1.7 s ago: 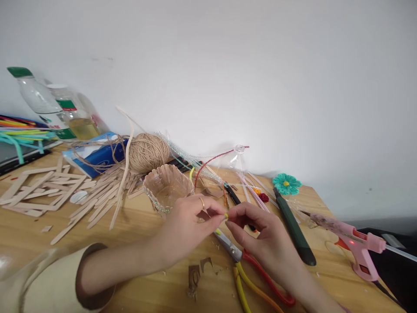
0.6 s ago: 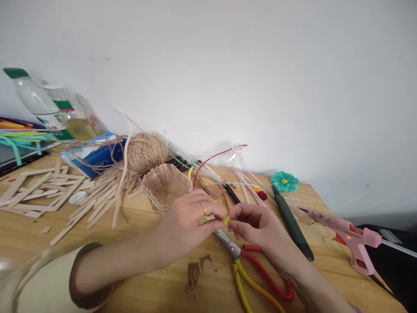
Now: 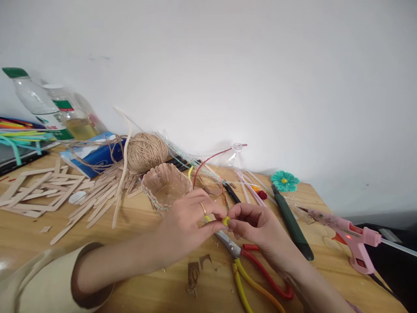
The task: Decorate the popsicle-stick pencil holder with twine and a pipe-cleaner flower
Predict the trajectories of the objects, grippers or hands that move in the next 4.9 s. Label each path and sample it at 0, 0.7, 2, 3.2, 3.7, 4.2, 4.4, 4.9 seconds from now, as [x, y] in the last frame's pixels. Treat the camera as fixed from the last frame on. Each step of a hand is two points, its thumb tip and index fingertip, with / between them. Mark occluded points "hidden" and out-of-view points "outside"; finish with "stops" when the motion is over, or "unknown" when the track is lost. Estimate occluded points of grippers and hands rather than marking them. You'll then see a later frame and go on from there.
small yellow pipe-cleaner coil: [225, 222] [225, 219] [221, 225] [236, 221] [270, 231] [294, 238] [295, 242] [297, 244]
pink hot glue gun: [349, 236] [349, 236] [349, 236] [349, 236] [359, 239] outside outside outside
left hand: [223, 219]/[225, 222] [220, 219]/[222, 220] [218, 205]/[217, 228] [241, 221]/[233, 217] [276, 233]/[266, 230] [294, 238]/[288, 239] [293, 241]/[291, 242] [299, 246]/[293, 246]
right hand: [224, 223]/[227, 224] [220, 222]/[226, 225] [224, 227]/[225, 233] unknown

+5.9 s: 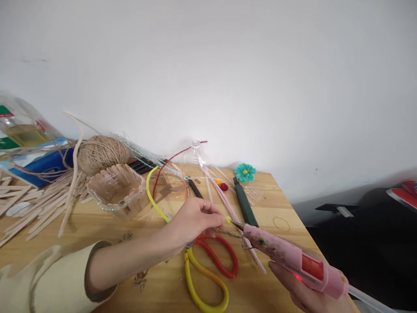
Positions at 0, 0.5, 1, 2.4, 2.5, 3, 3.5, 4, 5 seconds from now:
small yellow pipe-cleaner coil: [228, 220] [228, 221] [223, 224] [173, 270] [169, 266] [152, 262] [172, 233] [161, 238] [154, 229]
pink hot glue gun: [293, 260] [318, 222] [289, 211] stops
looped twine flower: hidden hidden hidden hidden hidden hidden [118, 241] [133, 235] [151, 225]
left hand: [227, 220]/[224, 223] [225, 222]/[223, 223] [221, 224]/[218, 225] [168, 267]/[164, 270] [164, 265]/[160, 267] [148, 245]/[151, 255] [123, 229]/[134, 228] [128, 242]/[134, 236] [148, 235]/[157, 226]
right hand: [261, 259]/[248, 233] [293, 218]/[284, 201] [275, 213]/[276, 215] [193, 272]/[175, 268] [189, 272]/[171, 267] [172, 256]/[151, 273] [176, 235]/[174, 247] [158, 241]/[164, 248] [152, 233]/[157, 237]

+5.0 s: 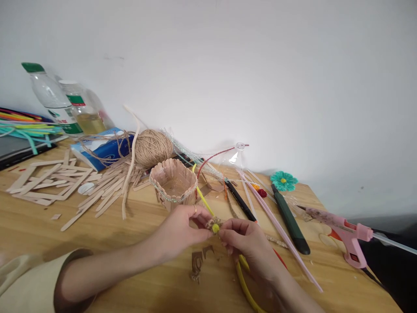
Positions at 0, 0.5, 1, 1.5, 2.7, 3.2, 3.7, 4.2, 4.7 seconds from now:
left hand: [212, 234]/[215, 226] [214, 231]/[211, 228] [215, 228]/[215, 227] [215, 226]/[216, 229] [216, 234]/[214, 228] [215, 237]/[213, 229] [215, 235]/[212, 230] [217, 229]/[215, 224] [215, 233]/[218, 218]
right hand: [217, 233]/[221, 238] [216, 232]/[218, 239] [222, 232]/[217, 235] [221, 233]/[213, 234] [233, 221]/[233, 212] [232, 223]/[231, 213] [235, 219]/[233, 212] [217, 227]/[217, 232] [221, 227]/[216, 228]

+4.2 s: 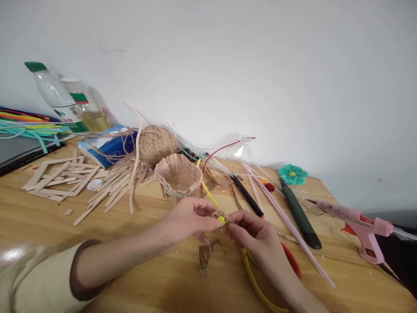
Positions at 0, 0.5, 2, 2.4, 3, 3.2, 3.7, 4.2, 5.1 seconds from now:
small yellow pipe-cleaner coil: [222, 220] [223, 221] [194, 240] [185, 221] [180, 206] [181, 204] [180, 202] [179, 203] [180, 206]
looped twine flower: [222, 218] [223, 219] [194, 240] [185, 221] [180, 206] stops
popsicle-stick pencil holder: [179, 178] [179, 178] [179, 178] [174, 185] [166, 198] [166, 198] [164, 199] [163, 201] [164, 203]
left hand: [224, 224]/[222, 219] [222, 228]/[224, 213] [155, 220]/[176, 198] unknown
right hand: [224, 221]/[224, 227] [228, 221]/[223, 223] [196, 249]/[200, 257] [189, 234]/[191, 236] [185, 216]/[187, 220] [185, 211]/[187, 217] [184, 206]/[185, 216] [184, 212]/[187, 218] [271, 187]/[261, 173]

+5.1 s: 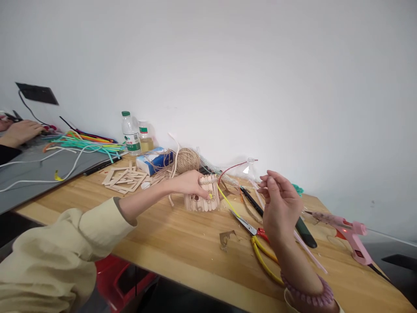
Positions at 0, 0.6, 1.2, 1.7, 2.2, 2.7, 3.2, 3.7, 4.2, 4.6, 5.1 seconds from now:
small yellow pipe-cleaner coil: [211, 197] [211, 196] [211, 196] [212, 199] [218, 197] [226, 207] [221, 215] hidden hidden hidden [228, 213]
looped twine flower: [212, 197] [211, 198] [212, 197] [212, 200] [218, 197] [226, 207] [222, 213] [223, 230] [222, 233] [223, 232] [227, 213]
left hand: [209, 199]/[205, 195] [209, 199]/[204, 196] [210, 199]/[205, 197] [210, 200]/[206, 197] [219, 187]/[206, 192] [220, 193]/[216, 195] [223, 216]/[225, 213] [220, 220]/[225, 223] [215, 227]/[216, 237] [215, 228]/[217, 231] [201, 198]/[201, 216]
right hand: [264, 179]/[259, 174] [221, 200]/[221, 207] [236, 196]/[235, 202] [217, 206]/[215, 213] [218, 200]/[219, 207] [228, 207]/[231, 212] [231, 223]/[231, 219] [226, 235]/[225, 228] [227, 233]/[225, 240] [227, 223]/[227, 238] [234, 213]/[230, 220]

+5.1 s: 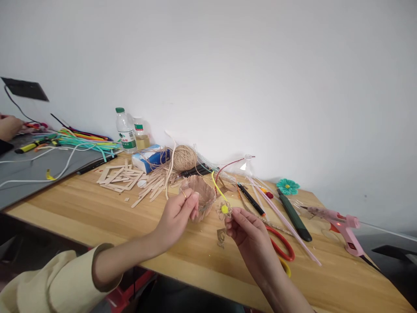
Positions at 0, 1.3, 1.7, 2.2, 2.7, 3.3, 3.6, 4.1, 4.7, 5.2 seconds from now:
small yellow pipe-cleaner coil: [225, 210] [213, 214] [218, 216] [228, 211] [217, 208] [218, 199] [216, 193] [214, 192] [214, 192] [224, 200]
looped twine flower: [224, 210] [214, 215] [218, 217] [228, 210] [217, 208] [218, 199] [216, 193] [214, 192] [214, 193] [225, 199]
popsicle-stick pencil holder: [197, 194] [197, 194] [197, 194] [197, 194] [200, 193] [202, 196] [201, 194] [202, 193] [204, 194] [222, 185]
left hand: [198, 194]/[198, 213] [216, 215]/[210, 216] [218, 217]/[217, 215] [187, 184]/[190, 193] [207, 196]/[196, 195] [223, 182]/[210, 192] [223, 176]/[209, 188] [221, 177]/[208, 187] [215, 194]/[211, 189] [224, 200]/[222, 195]
right hand: [231, 209]/[228, 216] [254, 207]/[250, 211] [223, 218]/[222, 223] [229, 213]/[230, 223] [220, 210]/[221, 219] [218, 200]/[222, 210] [218, 195]/[219, 204] [216, 195]/[218, 205] [220, 198]/[220, 204] [228, 203]/[228, 203]

